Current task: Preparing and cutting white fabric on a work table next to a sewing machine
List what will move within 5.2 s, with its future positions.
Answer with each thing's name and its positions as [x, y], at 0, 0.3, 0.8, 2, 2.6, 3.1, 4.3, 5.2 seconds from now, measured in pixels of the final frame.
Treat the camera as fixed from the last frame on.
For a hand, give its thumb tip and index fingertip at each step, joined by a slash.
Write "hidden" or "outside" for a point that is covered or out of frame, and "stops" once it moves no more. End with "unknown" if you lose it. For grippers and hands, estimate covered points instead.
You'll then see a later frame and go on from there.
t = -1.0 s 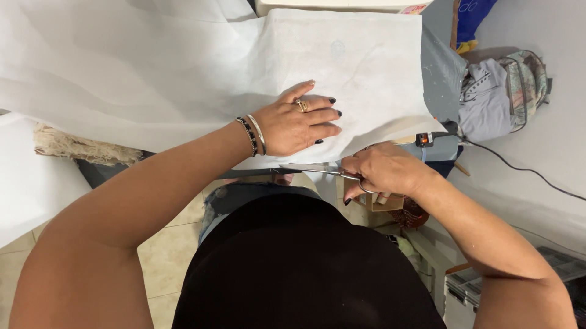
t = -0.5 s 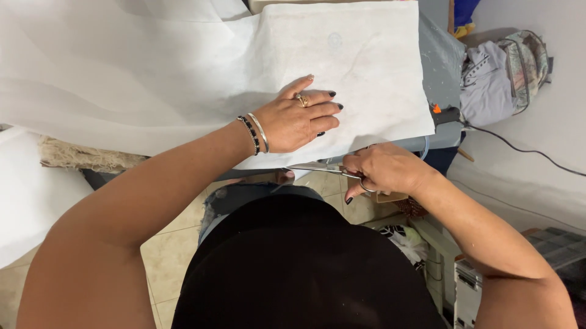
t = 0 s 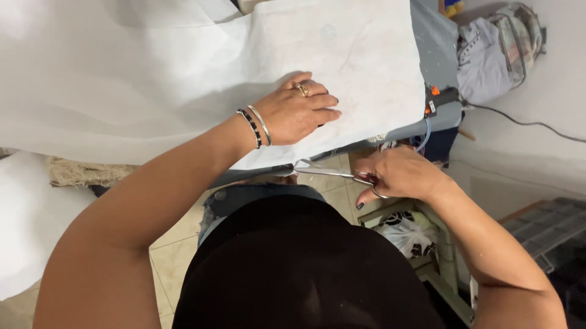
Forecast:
metal scissors: [344, 175] [334, 170] [334, 177] [290, 186] [289, 187] [291, 184] [282, 158] [278, 143]
large white fabric sheet: [197, 78] [193, 80] [191, 81] [171, 65] [162, 61] [155, 62] [141, 53] [130, 39]
left hand: [322, 120]/[332, 115] [319, 126]/[334, 114] [319, 126]/[329, 113] [280, 119]/[299, 130] [273, 101]/[298, 122] [272, 100]/[297, 122] [291, 99]/[293, 80] [319, 66]/[316, 66]
right hand: [359, 208]/[369, 181] [345, 199]/[358, 177] [346, 209]/[357, 188] [269, 216]/[292, 213] [266, 213]/[289, 216] [271, 214]/[291, 213] [259, 186]/[287, 187] [255, 167]/[285, 169]

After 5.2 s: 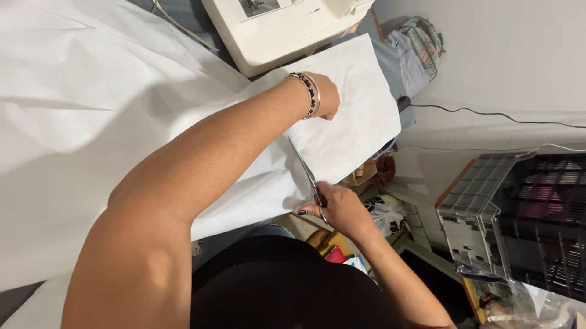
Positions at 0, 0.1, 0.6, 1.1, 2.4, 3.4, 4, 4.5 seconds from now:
metal scissors: [311, 181] [311, 181] [305, 173] [307, 171] [298, 160] [290, 151] [287, 146] [404, 107]
large white fabric sheet: [151, 123] [150, 124] [143, 124] [129, 116] [116, 129] [104, 133] [102, 132] [115, 134]
left hand: [330, 111]/[325, 110] [332, 109]/[326, 108] [341, 98]/[334, 100] [282, 77]/[268, 77] [261, 110]/[270, 94] [262, 119]/[271, 96] [257, 130]/[257, 71] [231, 190]/[237, 187]
right hand: [301, 207]/[321, 200] [302, 206]/[322, 201] [292, 198]/[316, 192] [294, 204]/[315, 195] [292, 191]/[312, 189] [284, 180]/[300, 181] [282, 176]/[298, 175] [398, 126]/[400, 115]

